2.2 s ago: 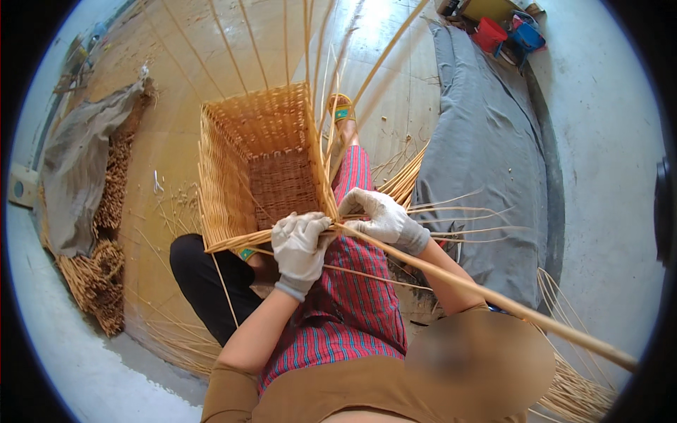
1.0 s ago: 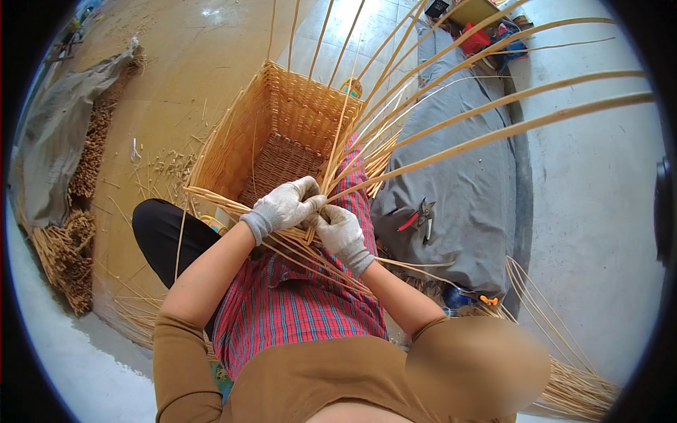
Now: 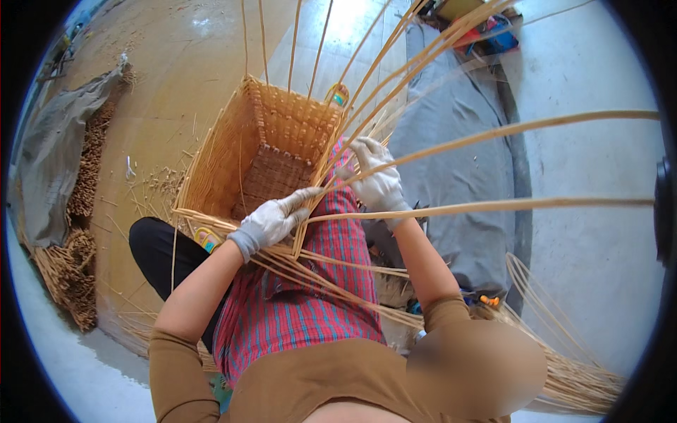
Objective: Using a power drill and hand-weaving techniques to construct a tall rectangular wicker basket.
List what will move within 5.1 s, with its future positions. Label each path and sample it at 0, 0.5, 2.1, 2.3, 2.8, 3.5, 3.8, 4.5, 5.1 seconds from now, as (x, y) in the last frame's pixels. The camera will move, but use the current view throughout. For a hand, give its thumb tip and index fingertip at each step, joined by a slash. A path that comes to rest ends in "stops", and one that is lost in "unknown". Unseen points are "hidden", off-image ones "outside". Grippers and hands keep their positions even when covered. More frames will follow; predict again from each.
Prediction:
left hand: (309, 211)/(319, 189) (300, 209)/(310, 188) (297, 199)/(293, 178) (297, 199)/(294, 178) (299, 199)/(294, 179) (277, 163)/(297, 173) (295, 177)/(296, 180) (300, 181)/(304, 170) (304, 170)/(313, 156)
right hand: (344, 175)/(353, 161) (335, 245)/(345, 242) (267, 241)/(284, 233) (281, 233)/(291, 220) (312, 192)/(304, 196) (281, 201)/(324, 152) (300, 171)/(294, 125) (340, 143)/(344, 144) (351, 111)/(356, 105)

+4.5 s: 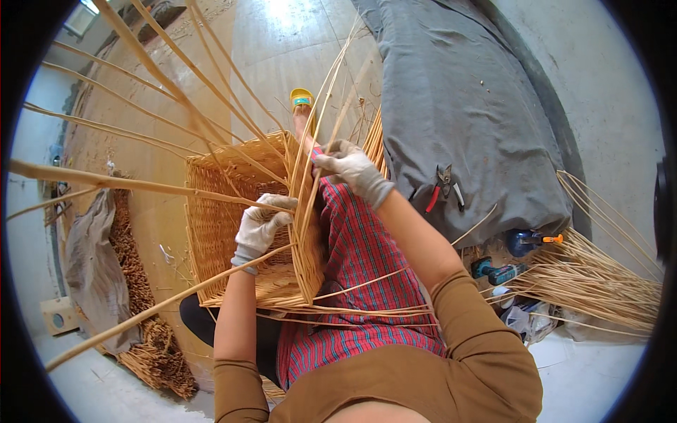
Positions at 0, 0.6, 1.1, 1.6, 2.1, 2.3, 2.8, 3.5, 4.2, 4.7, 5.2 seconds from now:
left hand: (293, 220)/(293, 204) (291, 208)/(292, 189) (302, 207)/(292, 194) (299, 211)/(294, 195) (286, 195)/(287, 188) (287, 190)/(283, 183) (278, 178)/(287, 181) (288, 184)/(289, 183) (303, 188)/(294, 172) (296, 181)/(291, 169) (285, 189)/(291, 167)
right hand: (315, 157)/(323, 153) (304, 122)/(308, 112) (291, 275)/(308, 255) (255, 259)/(246, 253) (269, 189)/(250, 156) (281, 131)/(275, 111) (302, 138)/(313, 125) (270, 155)/(253, 132) (289, 242)/(309, 217) (286, 197)/(276, 188) (250, 218)/(253, 200)

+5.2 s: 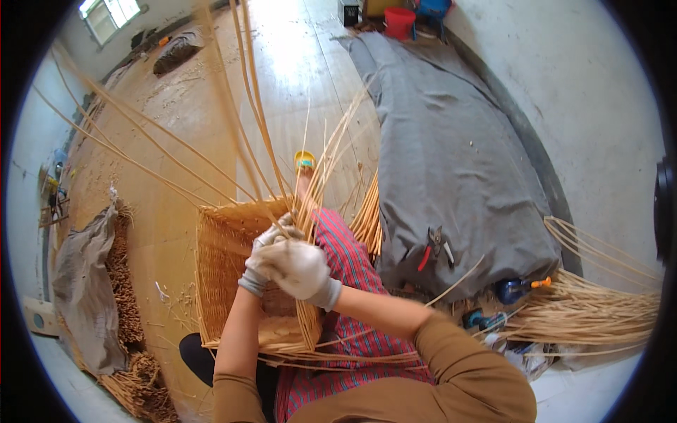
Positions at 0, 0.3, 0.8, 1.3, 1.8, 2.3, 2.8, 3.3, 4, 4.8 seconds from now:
left hand: (291, 247)/(296, 227) (288, 223)/(294, 216) (297, 228)/(295, 217) (282, 212)/(293, 217) (294, 223)/(293, 212) (295, 216)/(297, 206) (303, 220)/(300, 203) (304, 216)/(300, 201) (300, 220)/(289, 194) (314, 313)/(289, 280)
right hand: (260, 271)/(262, 254) (289, 227)/(281, 202) (300, 177)/(310, 172) (311, 192)/(316, 190) (289, 185)/(282, 157) (291, 174)/(301, 169) (285, 271)/(298, 253) (302, 207)/(300, 192) (287, 126)/(271, 129) (289, 180)/(292, 185)

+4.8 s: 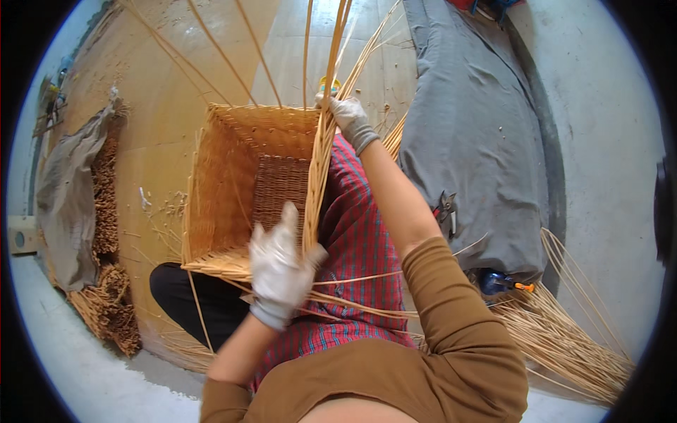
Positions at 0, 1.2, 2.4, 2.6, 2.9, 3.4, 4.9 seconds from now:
rectangular wicker basket: (256, 188) (228, 148) (226, 174) (221, 171) (223, 172) stops
left hand: (316, 247)/(298, 205) (143, 198)/(135, 195) (189, 210)/(168, 186) (259, 208)/(253, 181) (265, 198)/(263, 181) (237, 172)/(243, 160) (295, 191)/(294, 179)
right hand: (318, 98)/(319, 104) (294, 70)/(293, 79) (308, 161)/(307, 169) (305, 166)/(303, 174) (305, 165)/(306, 172) (305, 163)/(305, 169) (341, 206)/(336, 198)

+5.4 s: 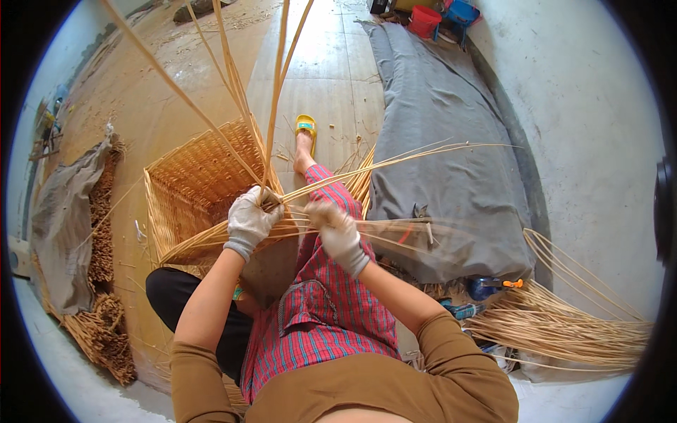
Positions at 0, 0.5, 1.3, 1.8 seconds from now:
left hand: (281, 207)/(275, 203) (284, 208)/(278, 202) (285, 212)/(280, 191) (290, 216)/(286, 193)
right hand: (308, 219)/(303, 209) (291, 192)/(293, 191) (270, 181)/(244, 169) (312, 186)/(316, 187)

